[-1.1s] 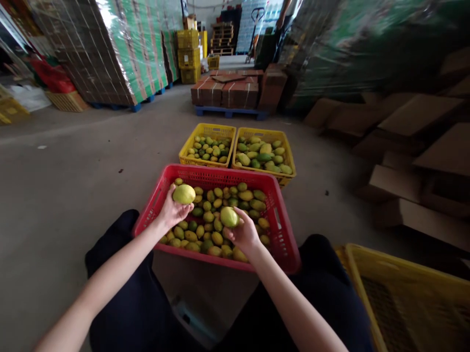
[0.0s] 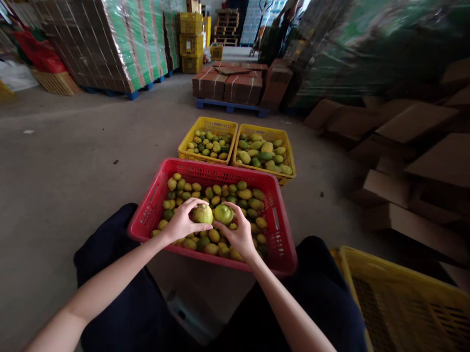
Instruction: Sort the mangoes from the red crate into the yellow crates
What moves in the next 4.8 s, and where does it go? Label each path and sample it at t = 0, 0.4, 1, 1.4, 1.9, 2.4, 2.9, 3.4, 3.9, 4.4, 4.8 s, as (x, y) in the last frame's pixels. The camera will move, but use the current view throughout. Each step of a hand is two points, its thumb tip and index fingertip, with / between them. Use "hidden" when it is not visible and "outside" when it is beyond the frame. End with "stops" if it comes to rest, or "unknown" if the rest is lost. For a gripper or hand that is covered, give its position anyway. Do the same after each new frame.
small round green mango: (223, 213) (223, 213) (225, 221) (226, 220) (228, 228) (217, 220) (207, 213) (206, 214) (206, 213) (207, 213) (203, 211)
oval yellow-green mango: (202, 214) (202, 212) (193, 212) (191, 212) (193, 217) (195, 220) (199, 235) (228, 215) (225, 216) (226, 217) (221, 222)
left hand: (212, 227)/(209, 206) (208, 221)/(207, 197) (191, 198)/(202, 200) (189, 200)/(199, 201) (194, 201)/(204, 204) (193, 207)/(201, 204) (204, 211)/(210, 217) (213, 229)/(209, 204) (210, 222)/(212, 205) (207, 222)/(213, 208) (203, 204)/(207, 209)
right hand: (216, 222)/(223, 204) (216, 224)/(226, 204) (231, 207)/(224, 210) (233, 206)/(226, 211) (233, 207)/(224, 216) unknown

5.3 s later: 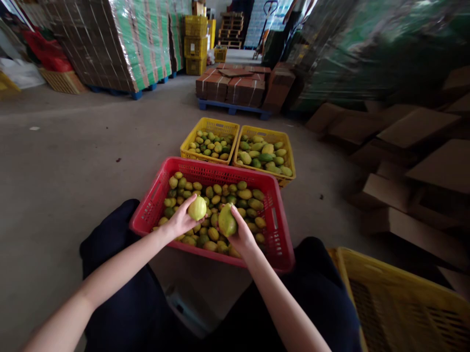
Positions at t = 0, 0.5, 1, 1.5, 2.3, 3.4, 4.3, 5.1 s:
small round green mango: (197, 207) (197, 211) (196, 212) (198, 213) (194, 220) (196, 216) (202, 206) (208, 209)
oval yellow-green mango: (228, 220) (227, 223) (219, 223) (220, 225) (219, 231) (221, 226) (225, 217) (227, 211)
left hand: (198, 195)/(202, 200) (196, 196)/(203, 201) (194, 199)/(199, 201) (198, 200)/(204, 205) (199, 205)/(203, 215) (197, 201)/(203, 204) (195, 201)/(205, 202) (213, 220)/(211, 199)
right hand: (230, 206)/(226, 206) (231, 206)/(223, 212) (224, 209)/(217, 212) (222, 212)/(217, 214) (220, 212)/(211, 217) (224, 212)/(214, 212) (229, 208)/(221, 210) (220, 217)/(231, 204)

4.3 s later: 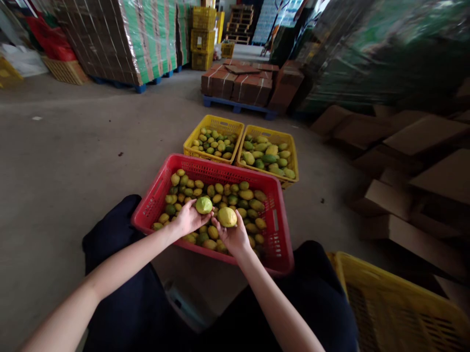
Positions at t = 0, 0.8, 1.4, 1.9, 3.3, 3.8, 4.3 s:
small round green mango: (204, 205) (211, 209) (212, 204) (200, 216) (197, 214) (197, 214) (199, 268)
oval yellow-green mango: (227, 217) (230, 212) (232, 211) (228, 221) (225, 224) (224, 224) (241, 217)
left hand: (198, 200)/(208, 201) (216, 221)/(215, 199) (208, 208)/(212, 190) (200, 201)/(209, 203) (194, 204)/(203, 198) (194, 204)/(202, 198) (216, 259)/(216, 267)
right hand: (232, 209)/(223, 210) (223, 217)/(234, 205) (234, 213)/(238, 202) (234, 215)/(227, 203) (230, 211)/(223, 209) (228, 210)/(222, 209) (246, 206)/(240, 204)

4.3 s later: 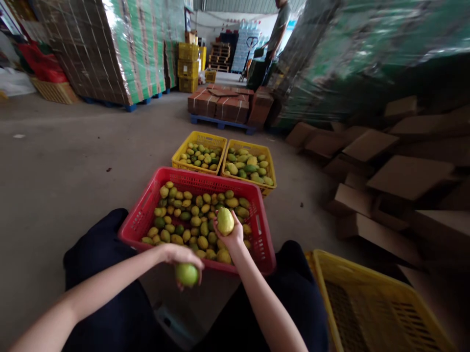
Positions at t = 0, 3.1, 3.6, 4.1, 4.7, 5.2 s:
large rough green mango: hidden hidden hidden (218, 205) (247, 207) (249, 208)
left hand: (203, 263)/(203, 271) (183, 235)/(182, 233) (202, 226)/(203, 220) (216, 202)/(216, 196) unknown
right hand: (229, 211)/(223, 209) (230, 208)/(235, 213) (226, 212)/(226, 210) (235, 195)/(229, 199) (251, 199)/(247, 201) (252, 198)/(248, 202)

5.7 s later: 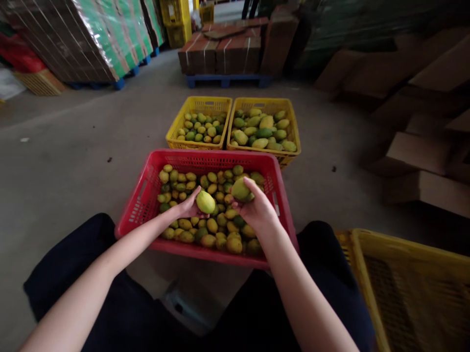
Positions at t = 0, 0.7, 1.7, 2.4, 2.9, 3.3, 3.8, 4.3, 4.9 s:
large rough green mango: (243, 190) (207, 203) (222, 201) (220, 210) (213, 209) (214, 205) (200, 207) (186, 196) (191, 200)
smooth pale yellow-green mango: (206, 202) (180, 198) (188, 200) (192, 206) (192, 204) (181, 206) (191, 221) (217, 201) (214, 204)
left hand: (203, 186)/(214, 205) (188, 209)/(187, 197) (195, 217)/(188, 189) (196, 227)/(194, 194) (184, 189)/(200, 207) (176, 192)/(191, 199) (192, 204)/(197, 208) (192, 214)/(189, 184) (189, 195)/(195, 194)
right hand: (242, 179)/(239, 183) (200, 214)/(207, 194) (209, 216)/(225, 186) (207, 222)/(221, 196) (220, 194)/(207, 207) (207, 201)/(212, 196) (178, 232)/(193, 204) (205, 208)/(217, 187) (209, 205)/(215, 193)

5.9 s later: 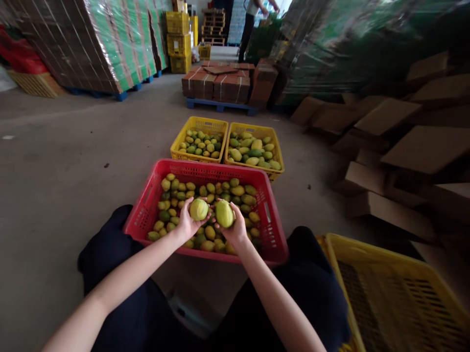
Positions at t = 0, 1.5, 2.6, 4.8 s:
smooth pale yellow-green mango: (225, 213) (225, 220) (223, 213) (245, 215)
left hand: (195, 199)/(204, 199) (198, 199)/(200, 202) (193, 199)/(198, 195) (197, 217)/(198, 223)
right hand: (230, 201)/(219, 200) (231, 204)/(224, 207) (229, 205)/(221, 204) (249, 207)/(246, 201)

